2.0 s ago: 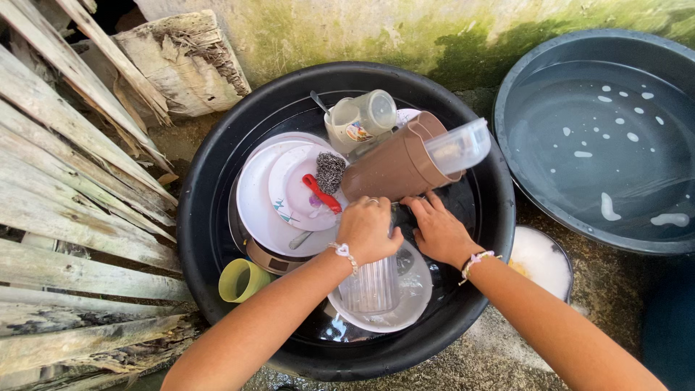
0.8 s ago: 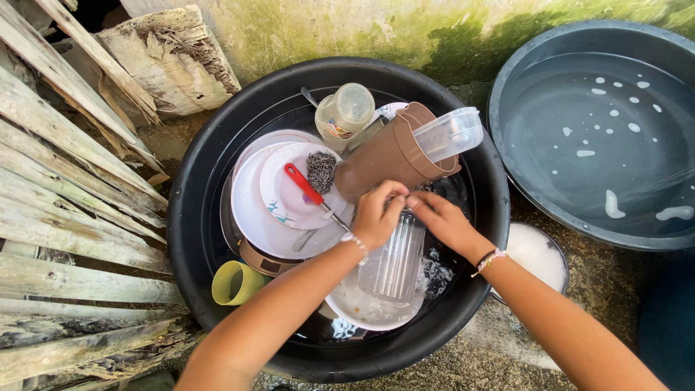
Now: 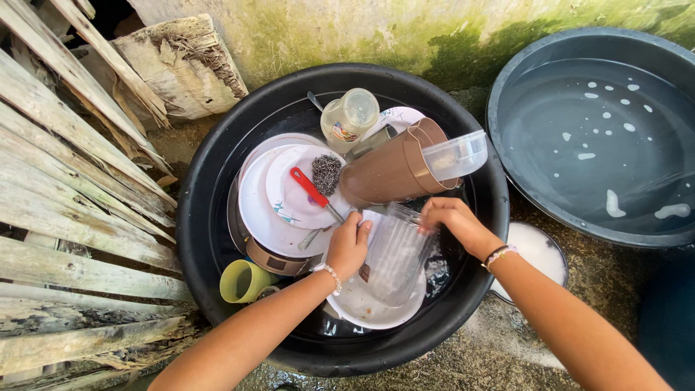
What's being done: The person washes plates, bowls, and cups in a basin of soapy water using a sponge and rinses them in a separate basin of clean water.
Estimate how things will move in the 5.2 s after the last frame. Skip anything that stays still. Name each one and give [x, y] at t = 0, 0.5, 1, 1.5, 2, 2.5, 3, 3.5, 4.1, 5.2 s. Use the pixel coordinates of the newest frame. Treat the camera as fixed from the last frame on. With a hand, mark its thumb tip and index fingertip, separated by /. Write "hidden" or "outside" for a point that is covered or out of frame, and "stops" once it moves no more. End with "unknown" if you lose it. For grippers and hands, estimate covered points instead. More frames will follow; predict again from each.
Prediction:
clear ribbed plastic jar: [397, 253] [403, 249] [400, 254] [397, 256] [407, 244] [410, 241] [408, 245] [403, 248] [406, 248] [409, 239]
colorful printed jar label: [375, 237] [370, 230] [346, 215] [321, 193] [371, 231] [355, 217] [358, 214] [366, 213] stops
left hand: [370, 224]/[363, 226] [348, 205]/[343, 206] [310, 186]/[308, 187] [286, 165]/[281, 168] [368, 229]/[373, 222] [393, 275]/[374, 223] [386, 252]/[378, 241] [370, 230]/[362, 229] [390, 267]/[378, 250] [348, 208]/[345, 210]
right hand: [431, 216]/[424, 222] [441, 233]/[433, 230] [435, 227]/[424, 231] [432, 228]/[430, 228] [437, 196]/[426, 211] [427, 208]/[425, 216] [429, 206]/[427, 217] [431, 207]/[428, 214] [430, 208]/[428, 217] [441, 209]/[440, 207]

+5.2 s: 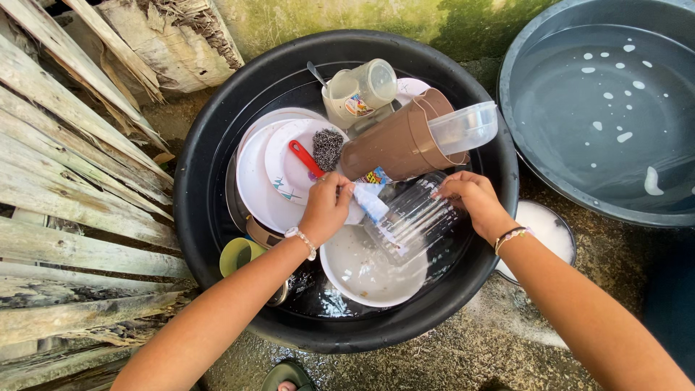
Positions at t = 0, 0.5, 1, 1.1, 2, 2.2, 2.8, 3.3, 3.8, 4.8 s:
clear ribbed plastic jar: [413, 218] [416, 219] [414, 221] [414, 221] [398, 239] stops
colorful printed jar label: [370, 195] [372, 196] [367, 199] [362, 200] [353, 161] [378, 161] [417, 176] [428, 137] [396, 160] [419, 172]
left hand: [350, 186]/[347, 188] [394, 231]/[380, 217] [353, 198]/[348, 195] [346, 194]/[343, 191] [341, 145]/[337, 137] [369, 147]/[370, 133] [404, 183]/[402, 169] [395, 177]/[386, 158] [396, 157]/[407, 155] [410, 185]/[419, 157]
right hand: [446, 189]/[445, 187] [446, 187]/[444, 187] [448, 196]/[448, 192] [449, 200]/[449, 194] [423, 179]/[423, 164] [376, 188]/[385, 136] [422, 165]/[402, 133] [438, 142]/[439, 114] [428, 185]/[405, 164] [428, 165]/[410, 154]

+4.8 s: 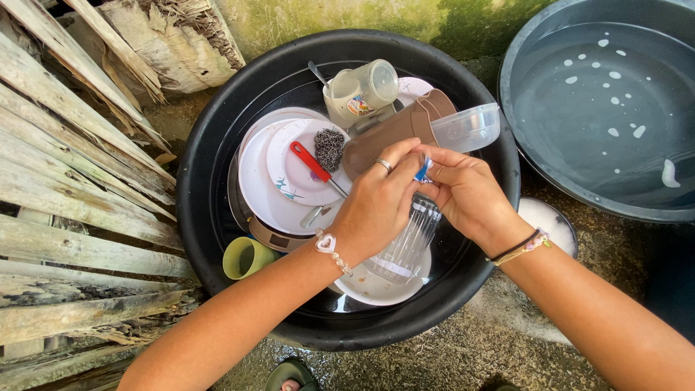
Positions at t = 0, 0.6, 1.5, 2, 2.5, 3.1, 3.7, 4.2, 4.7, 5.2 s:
clear ribbed plastic jar: [407, 240] [407, 240] [407, 239] [412, 232] [418, 226] [415, 225] [407, 225] [394, 244] [395, 231] [397, 236]
colorful printed jar label: [422, 169] [409, 175] [426, 188] [515, 159] [587, 229] hidden hidden [577, 247] stops
left hand: [414, 182]/[423, 155] [398, 170]/[396, 159] [404, 197]/[405, 193] [392, 199]/[400, 199] [389, 197]/[395, 202] [411, 254]/[394, 185] [402, 252]/[405, 195] [399, 223]/[394, 208] [395, 208]/[393, 187] [400, 215]/[399, 186]
right hand: [431, 163]/[413, 152] [419, 170]/[399, 164] [432, 176]/[421, 174] [504, 160]/[491, 160] [596, 231]/[584, 222] [420, 200]/[414, 178] [421, 204]/[421, 213] [416, 197]/[429, 206] [419, 191]/[420, 210] [417, 197]/[420, 217]

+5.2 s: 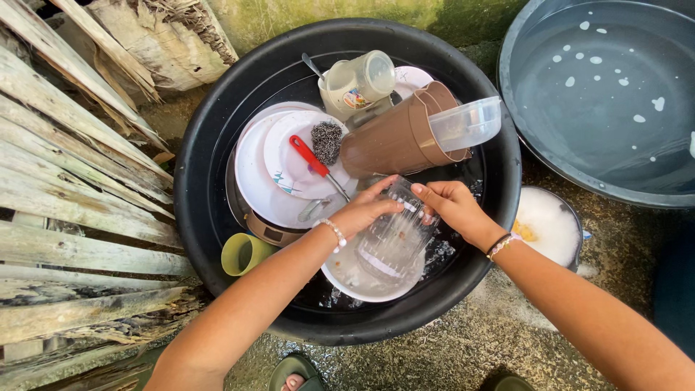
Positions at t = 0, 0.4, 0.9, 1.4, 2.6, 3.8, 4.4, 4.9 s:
clear ribbed plastic jar: [397, 229] [396, 231] [396, 231] [394, 232] [392, 231] [392, 234] [402, 228] [413, 199]
left hand: [401, 208]/[399, 178] [401, 208]/[400, 178] [400, 204]/[401, 178] [401, 202]/[401, 178] [399, 206]/[399, 179] [400, 201]/[396, 187] [351, 210]/[356, 197] [343, 200]/[348, 194]
right hand: [418, 189]/[421, 209] [418, 188]/[422, 211] [419, 189]/[416, 206] [416, 188]/[411, 206] [416, 189]/[412, 207] [403, 216]/[408, 214] [424, 180]/[433, 195] [440, 153]/[451, 153]

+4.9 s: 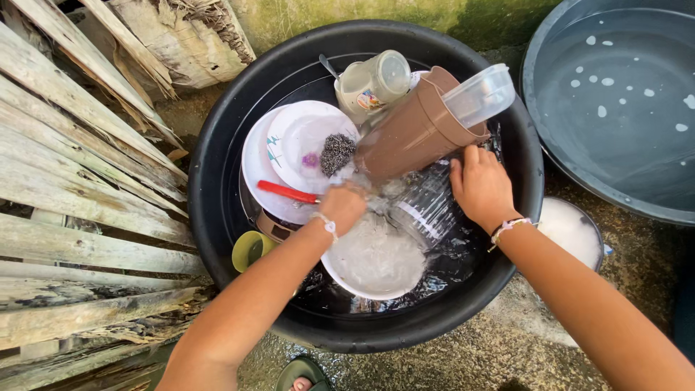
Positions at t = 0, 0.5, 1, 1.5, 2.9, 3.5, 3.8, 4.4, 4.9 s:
left hand: [354, 204]/[359, 197] [383, 214]/[391, 186] [371, 217]/[377, 214] [513, 225]/[518, 222] [526, 247]/[530, 241] [530, 245]/[528, 246] [534, 254]/[530, 243] [529, 247]/[528, 248] [529, 250]/[529, 243]
right hand: [456, 161]/[468, 160] [438, 169]/[453, 162] [461, 171]/[459, 164] [573, 164]/[576, 132] [577, 166]/[590, 170] [576, 167]/[591, 173] [575, 169]/[590, 175] [575, 170]/[590, 177] [577, 191]/[561, 158]

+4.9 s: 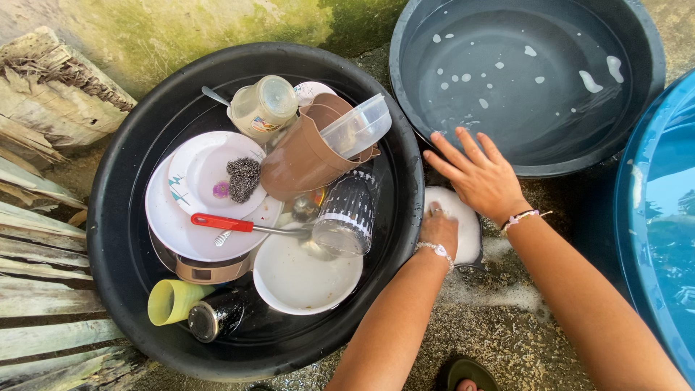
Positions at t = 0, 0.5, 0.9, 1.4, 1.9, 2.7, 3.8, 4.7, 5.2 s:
yellow sponge: hidden hidden [469, 211] [225, 194] [155, 203] [160, 206] [161, 215] [256, 188] [230, 192]
black tumbler with metal rim: [216, 317] [216, 317] [216, 317] [216, 317] [194, 315] [252, 215] [239, 143] [280, 164] [283, 150]
left hand: [445, 228]/[446, 222] [451, 221]/[444, 214] [475, 219]/[461, 211] [218, 181]/[237, 171] [147, 188]/[169, 180] [150, 194]/[167, 188] [137, 195]/[154, 187] [288, 222]/[282, 215] [283, 203]/[282, 200]
right hand: [454, 172]/[431, 146] [440, 169]/[439, 164] [479, 139]/[483, 150] [315, 250]/[306, 246] [195, 339]/[173, 291] [239, 182]/[262, 179] [214, 100]/[266, 86] [276, 106]/[268, 124] [285, 95]/[287, 104]

